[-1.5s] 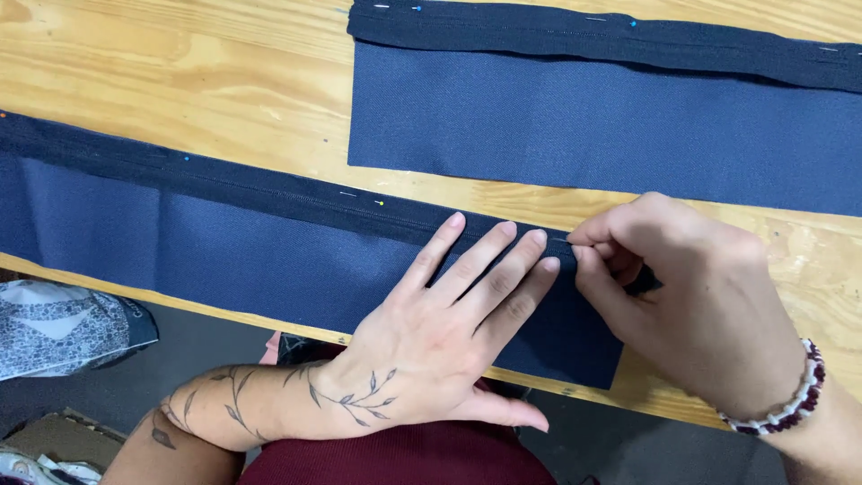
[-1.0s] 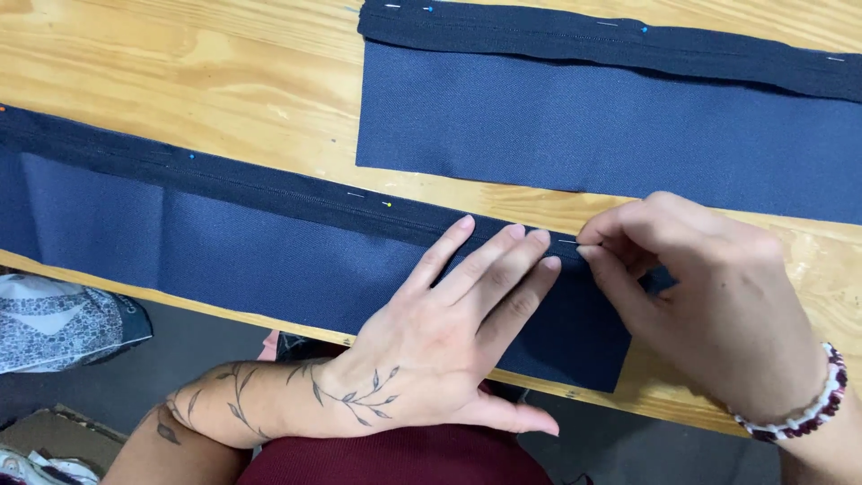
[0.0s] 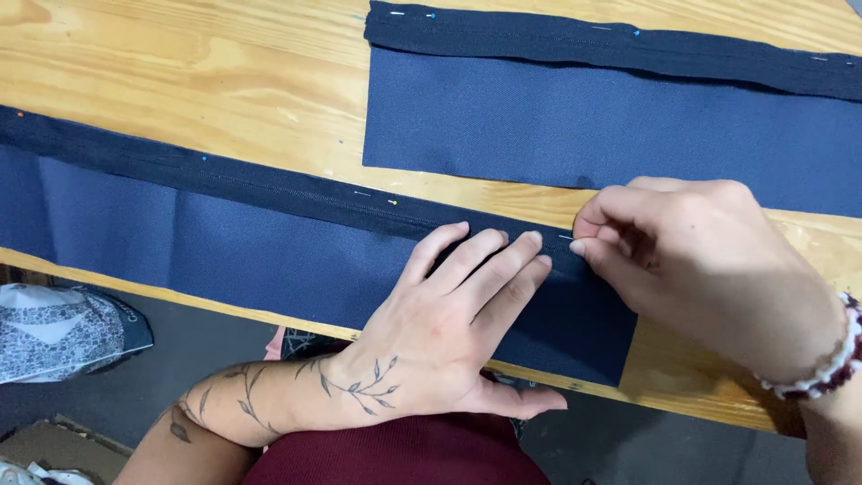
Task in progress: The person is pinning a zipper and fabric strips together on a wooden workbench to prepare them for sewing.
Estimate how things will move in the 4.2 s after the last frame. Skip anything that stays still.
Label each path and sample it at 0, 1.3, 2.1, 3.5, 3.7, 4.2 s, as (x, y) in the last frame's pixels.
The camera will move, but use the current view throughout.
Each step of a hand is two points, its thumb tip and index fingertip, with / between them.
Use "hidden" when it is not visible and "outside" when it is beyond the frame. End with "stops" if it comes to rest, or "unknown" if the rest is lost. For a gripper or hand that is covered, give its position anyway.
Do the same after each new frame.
navy fabric strip with pinned zipper: (290, 242) (288, 243) (312, 216) (603, 110) (581, 93) (624, 126)
sewing pin: (567, 236) (549, 233) hidden hidden hidden hidden
left hand: (564, 409)/(541, 262) (551, 377)/(518, 296) (492, 458)/(482, 418) (258, 76)/(217, 36) (261, 69)/outside (436, 99)/(413, 6)
right hand: (583, 241)/(594, 249) (547, 249)/(587, 228) (663, 257)/(665, 213) unknown

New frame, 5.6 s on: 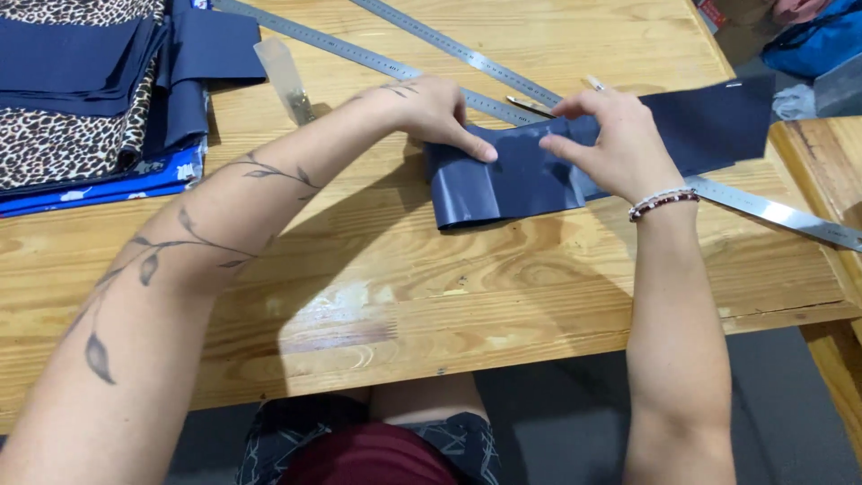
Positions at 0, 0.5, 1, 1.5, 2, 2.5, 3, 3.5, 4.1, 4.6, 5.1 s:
navy fabric strip with pinned zipper: (545, 170) (537, 166) (580, 32) (551, 33) (435, 26) stops
second navy fabric strip with pinned zipper: (593, 155) (579, 156) (607, 24) (549, 33) hidden hidden hidden hidden hidden hidden hidden
matte navy fabric strip: (74, 61) (74, 61) (74, 61) (74, 61) (74, 61) (36, 52) (51, 48) (56, 41) outside outside (270, 259)
left hand: (496, 161)/(449, 147) (487, 159)/(481, 127) (523, 1)/outside (423, 184)/(416, 176) (84, 77)/(91, 70) (103, 101)/(94, 74) outside outside outside outside (89, 360)/(103, 280)
right hand: (544, 141)/(555, 114) (532, 160)/(538, 106) (611, 9)/(622, 9) (572, 22)/outside (229, 106)/(235, 111) (90, 129)/(55, 84) (115, 109)/(66, 77) (116, 88)/(71, 67) outside outside (342, 310)/(271, 264)

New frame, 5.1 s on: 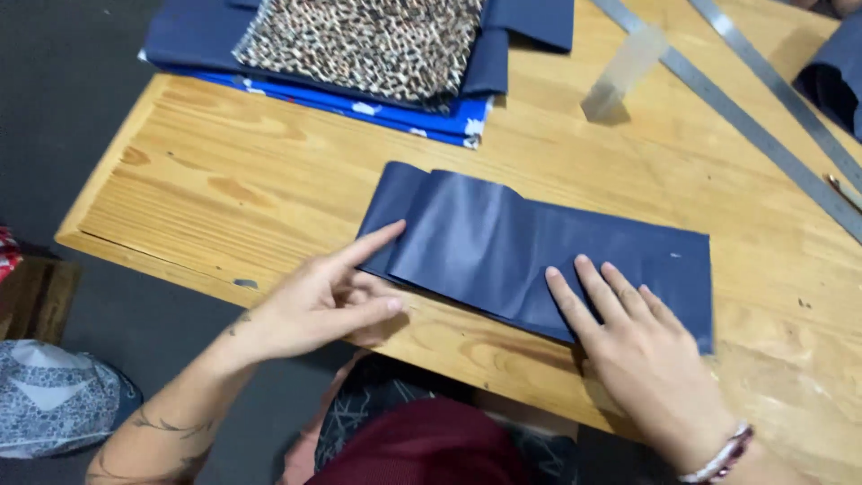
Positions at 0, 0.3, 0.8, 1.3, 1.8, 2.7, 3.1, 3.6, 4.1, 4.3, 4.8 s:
matte navy fabric strip: (539, 263) (546, 267) (574, 261) (611, 258) (647, 195) (601, 224) (599, 242) (611, 284) (617, 326) stops
long shiny navy fabric strip: (388, 202) (413, 215) (413, 215) (413, 215) (413, 215) (413, 215) (413, 215) (413, 215) (531, 205) (530, 205) (511, 153)
left hand: (395, 308)/(405, 225) (446, 275)/(429, 218) (526, 309)/(518, 236) (609, 339)/(612, 233) (438, 206)/(467, 185) (370, 178)/(358, 174) (362, 172)/(361, 169) (419, 203)/(385, 139) (430, 166)/(395, 147) (444, 186)/(408, 168) (454, 86)/(442, 99)
right hand: (597, 349)/(554, 275) (649, 313)/(659, 224) (643, 263)/(662, 247) (721, 223)/(710, 220) outside outside/(849, 222) outside/(856, 291) (743, 283)/(754, 256) (673, 236)/(662, 232) (698, 184)/(719, 168) (593, 207)/(595, 173)

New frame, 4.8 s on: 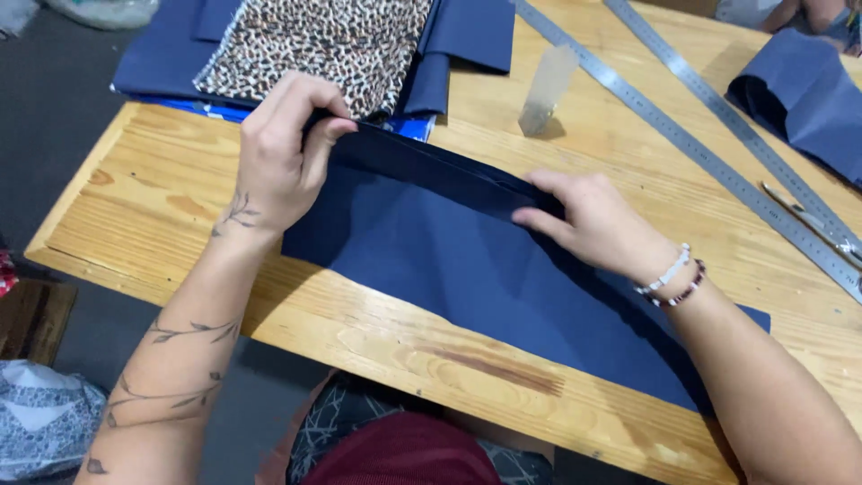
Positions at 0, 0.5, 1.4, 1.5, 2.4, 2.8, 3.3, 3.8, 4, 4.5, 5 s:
long shiny navy fabric strip: (431, 168) (485, 169) (366, 175) (331, 168) (501, 276) (498, 271) (475, 271) (365, 232) (334, 214) (341, 211) (341, 211)
translucent plastic pin container: (547, 92) (547, 92) (547, 92) (547, 92) (547, 92) (547, 92) (547, 92) (547, 92) (547, 92) (590, 96) (565, 121)
left hand: (346, 108)/(340, 119) (333, 49)/(329, 51) (244, 68)/(219, 30) (235, 84)/(228, 52) (507, 253)/(514, 222) (663, 438)/(728, 332) (654, 399)/(690, 332) (509, 377)/(534, 303) (569, 213)/(553, 159) (578, 110)/(608, 72) (568, 128)/(570, 131)
right hand: (516, 218)/(520, 186) (647, 151)/(659, 126) (606, 213)/(623, 200) (581, 225)/(599, 224) (758, 327)/(783, 343) (752, 335)/(800, 323) (734, 349)/(748, 325) (596, 335)/(605, 317) (597, 309)/(600, 267) (607, 99)/(600, 85) (577, 141)/(568, 134)

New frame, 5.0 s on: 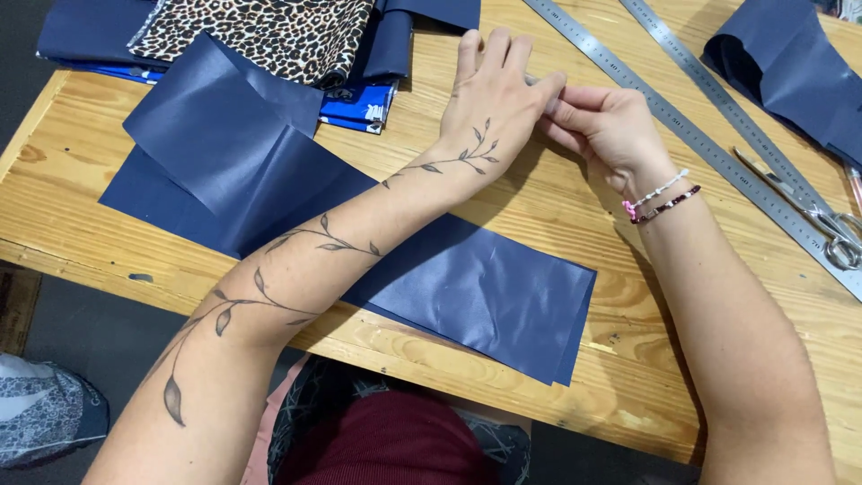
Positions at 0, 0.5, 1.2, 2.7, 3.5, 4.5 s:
long shiny navy fabric strip: (303, 186) (303, 186) (303, 186) (303, 186) (303, 186) (349, 251)
translucent plastic pin container: (536, 84) (556, 87) (554, 59) (556, 63) hidden hidden
small bunch of sewing pins: hidden (578, 80) (590, 114) (600, 59) (588, 113) (588, 113)
left hand: (538, 90)/(541, 94) (547, 104)/(566, 71) (546, 83)/(560, 43) (553, 84)/(560, 48) (582, 227)/(608, 189) (549, 379)/(587, 317)
right hand: (548, 105)/(539, 97) (580, 83)/(578, 79) (590, 113)/(592, 102) (603, 56)/(611, 52) (627, 156)/(623, 159) (619, 319)/(608, 304)

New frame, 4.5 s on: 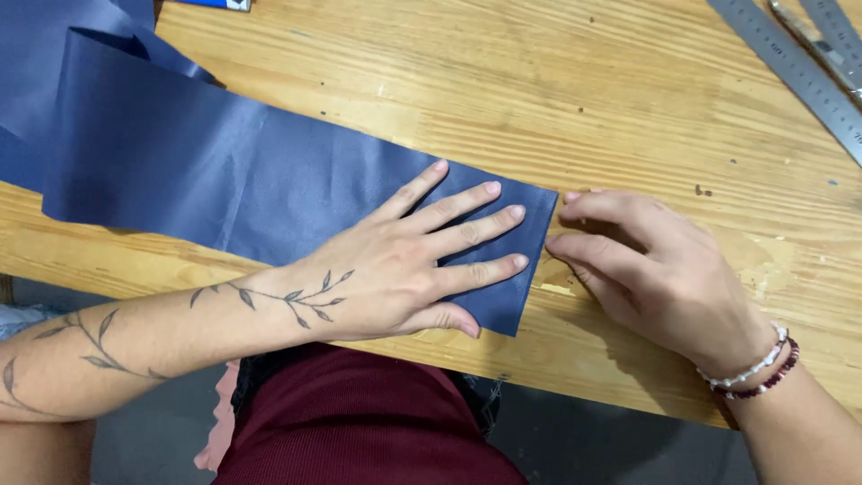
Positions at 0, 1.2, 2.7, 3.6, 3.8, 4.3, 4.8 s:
long shiny navy fabric strip: (256, 182) (259, 183) (203, 124) (247, 171) (243, 170) (245, 169) (252, 171)
sewing pin: hidden hidden hidden (551, 264) (539, 256) (530, 240) (527, 235)
left hand: (477, 336)/(527, 258) (478, 336)/(522, 244) (374, 260)/(311, 200) (495, 289)/(522, 232) (495, 291)/(525, 225) (495, 292)/(524, 212) (495, 282)/(524, 205)
right hand: (571, 257)/(557, 240) (540, 292)/(523, 274) (528, 278)/(528, 279) (551, 270)/(560, 267) (540, 262)/(545, 269) (532, 247)/(531, 259) (528, 242)/(557, 253)

